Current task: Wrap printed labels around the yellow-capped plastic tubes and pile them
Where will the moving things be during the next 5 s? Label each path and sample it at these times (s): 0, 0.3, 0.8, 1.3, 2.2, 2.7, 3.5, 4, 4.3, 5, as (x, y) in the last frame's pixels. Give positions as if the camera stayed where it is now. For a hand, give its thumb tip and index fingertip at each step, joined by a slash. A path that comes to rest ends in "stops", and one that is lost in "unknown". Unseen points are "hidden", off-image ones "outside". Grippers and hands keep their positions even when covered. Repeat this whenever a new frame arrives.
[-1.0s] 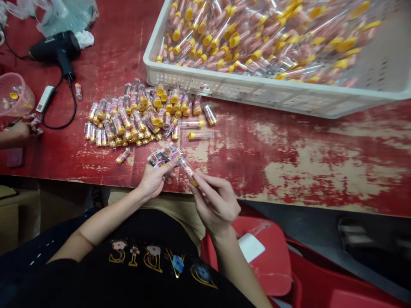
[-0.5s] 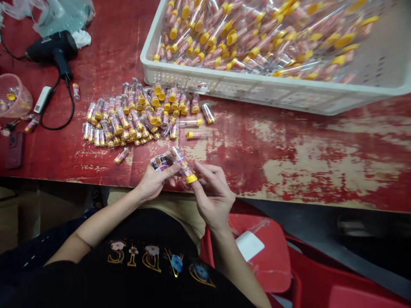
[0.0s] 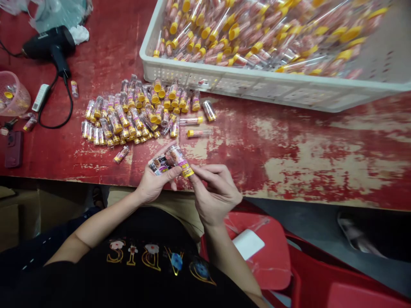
yellow-capped plastic tube with printed label: (181, 163) (179, 161) (173, 159) (140, 136) hidden hidden hidden hidden hidden hidden
bunch of printed labels: (160, 163) (157, 163) (153, 162) (121, 154) (128, 174) (133, 174) (128, 174) (131, 174) (130, 171) (139, 155)
left hand: (183, 170)/(179, 148) (182, 168)/(172, 142) (176, 164)/(168, 147) (134, 145)/(132, 134) (130, 166)/(146, 163) (136, 168)/(143, 167) (138, 166)/(140, 169) (140, 166)/(142, 167) (140, 162)/(142, 158) (154, 148)/(147, 153)
right hand: (191, 173)/(194, 164) (189, 171)/(191, 164) (184, 166)/(184, 160) (151, 140)/(150, 137) (139, 174)/(143, 170) (148, 170)/(150, 166) (151, 166)/(156, 163) unknown

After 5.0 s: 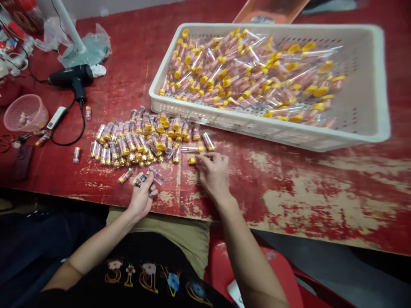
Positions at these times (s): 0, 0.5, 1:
right hand: (201, 163)/(196, 157) (210, 166)/(210, 154) (211, 161)/(208, 151)

